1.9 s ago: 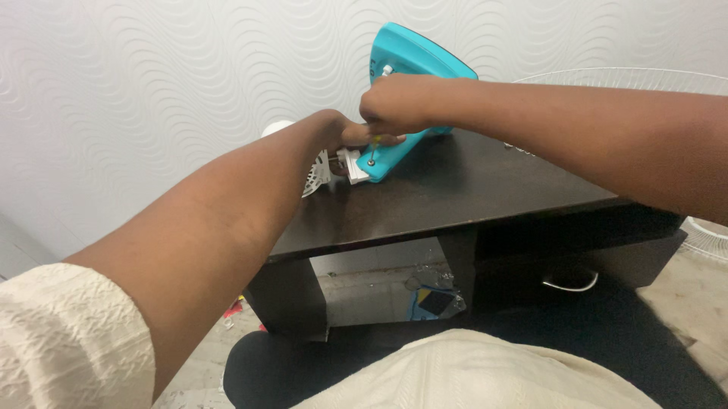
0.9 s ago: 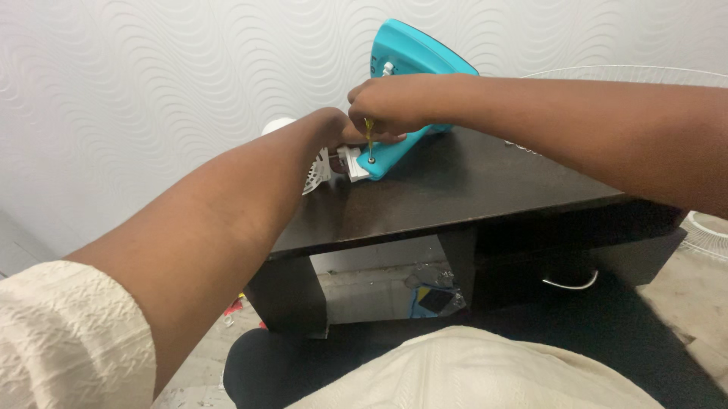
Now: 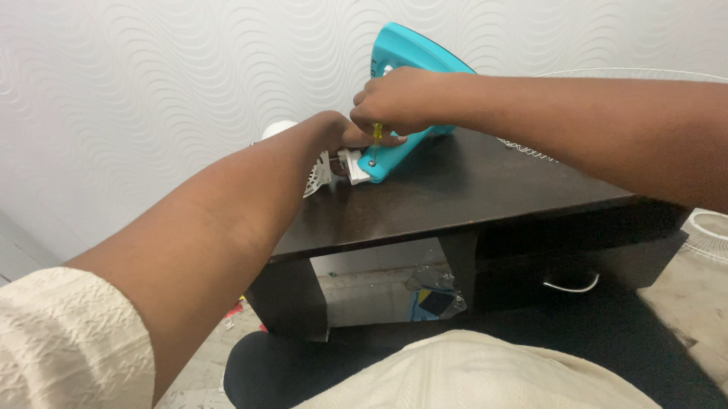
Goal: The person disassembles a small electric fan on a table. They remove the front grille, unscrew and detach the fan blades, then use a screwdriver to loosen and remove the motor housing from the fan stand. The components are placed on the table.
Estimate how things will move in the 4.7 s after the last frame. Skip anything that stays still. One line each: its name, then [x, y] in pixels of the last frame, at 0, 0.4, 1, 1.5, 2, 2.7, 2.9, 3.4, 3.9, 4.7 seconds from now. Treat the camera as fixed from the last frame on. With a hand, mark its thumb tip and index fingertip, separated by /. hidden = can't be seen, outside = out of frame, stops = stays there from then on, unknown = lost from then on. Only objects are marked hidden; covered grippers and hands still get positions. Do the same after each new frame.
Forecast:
yellow-handled screwdriver: [377, 136] [380, 136] [368, 167] [372, 174] [379, 143] [386, 143] [376, 147] [371, 144] [376, 149] [397, 166]
turquoise fan stand: [423, 64] [419, 97] [423, 104] [422, 104] [419, 90] [425, 82] [422, 79] [419, 69] [421, 75] [421, 104]
left hand: [406, 142]/[380, 152] [393, 142]/[372, 161] [382, 152]/[368, 160] [379, 155]/[370, 161] [391, 143]/[370, 165] [392, 136]/[367, 165] [387, 135]/[364, 162] [385, 143]/[365, 163] [383, 144]/[366, 163] [399, 131]/[381, 152]
right hand: [386, 134]/[378, 128] [389, 148]/[381, 139] [376, 170]/[370, 157] [388, 161]/[376, 149] [388, 156]/[390, 145] [384, 146]/[395, 134] [375, 141]/[394, 134] [370, 140]/[387, 125] [371, 151]/[389, 137] [397, 169]/[400, 167]

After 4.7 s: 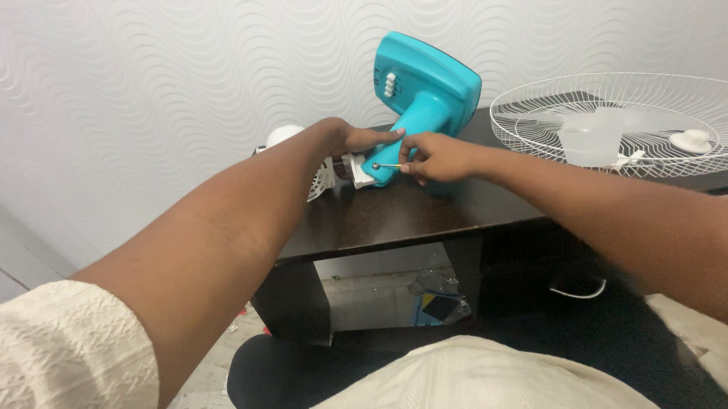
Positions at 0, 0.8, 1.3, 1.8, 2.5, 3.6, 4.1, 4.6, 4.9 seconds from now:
yellow-handled screwdriver: [402, 167] [384, 156] [372, 166] [375, 160] [372, 164] [375, 170] [376, 176] [381, 172] [373, 163]
left hand: [404, 132]/[386, 153] [404, 125]/[385, 162] [402, 125]/[381, 170] [395, 146]/[384, 165] [384, 155]/[385, 149] [385, 147]/[386, 145] [389, 148]/[382, 139] [378, 150]/[383, 149] [377, 151]/[382, 153]
right hand: [402, 170]/[405, 168] [373, 171]/[382, 162] [385, 169]/[377, 155] [375, 173]/[383, 163] [378, 173]/[380, 164] [383, 173]/[380, 165] [392, 177]/[384, 172] [392, 168]/[376, 161] [383, 163]/[380, 155]

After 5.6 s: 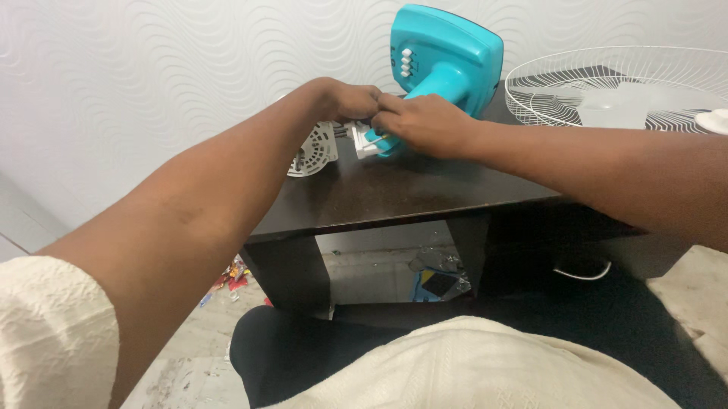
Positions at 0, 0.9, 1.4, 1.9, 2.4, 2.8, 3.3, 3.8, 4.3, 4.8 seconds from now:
yellow-handled screwdriver: [383, 137] [540, 93] [535, 53] [419, 118] [411, 126] [405, 131] [391, 128] [414, 90] [508, 76] [599, 63]
turquoise fan stand: [445, 78] [442, 75] [439, 77] [439, 74] [449, 73] [459, 76] [446, 73] [449, 57] [518, 15] [618, 31]
white fan motor housing: [308, 145] [308, 145] [308, 145] [308, 145] [301, 142] [301, 143] [299, 141] [286, 147] [305, 140] [312, 127]
white plastic neck bracket: [362, 141] [362, 141] [362, 141] [362, 141] [357, 135] [353, 133] [355, 127] [341, 118] [368, 141] [372, 152]
left hand: [380, 121]/[392, 123] [406, 113]/[379, 103] [403, 116]/[382, 111] [362, 141]/[356, 109] [348, 155]/[343, 119] [347, 156]/[337, 117] [353, 152]/[337, 114] [339, 145]/[322, 111] [355, 166]/[346, 129] [352, 174]/[353, 138]
right hand: [395, 131]/[377, 125] [548, 110]/[547, 103] [532, 76]/[551, 59] [411, 146]/[390, 103] [407, 148]/[394, 106] [399, 144]/[394, 105] [400, 131]/[390, 100] [414, 102]/[401, 66] [532, 22]/outside [601, 83]/[586, 41]

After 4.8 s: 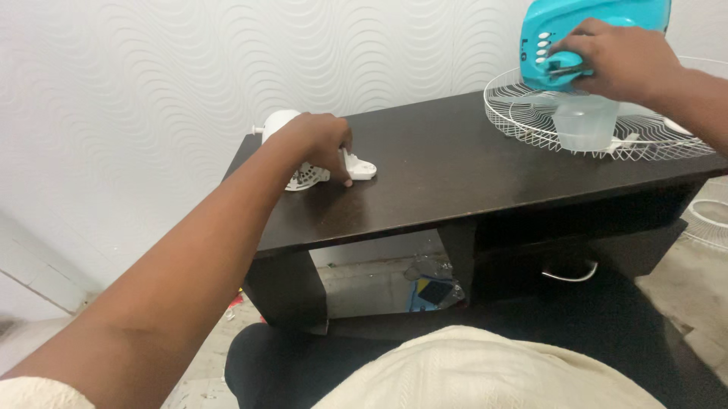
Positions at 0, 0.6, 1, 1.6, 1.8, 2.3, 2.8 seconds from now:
yellow-handled screwdriver: [576, 69] [568, 103] [545, 76] [392, 150] [391, 158] [596, 58] [674, 114]
turquoise fan stand: [589, 40] [576, 52] stops
white fan motor housing: [295, 151] [297, 151] [296, 149] [291, 143] [291, 144] [295, 146] [322, 137]
white plastic neck bracket: [358, 168] [369, 161] [369, 162] [375, 153] [372, 158] [562, 62] [659, 120]
left hand: [342, 190]/[341, 153] [358, 181]/[351, 149] [358, 185]/[357, 142] [368, 176]/[362, 128] [351, 166]/[367, 123] [349, 137]/[349, 129] [378, 154]/[382, 147]
right hand: [579, 88]/[561, 50] [601, 98]/[541, 84] [563, 81]/[525, 74] [373, 174]/[373, 142] [378, 176]/[376, 139] [565, 88]/[589, 68] [661, 144]/[683, 131]

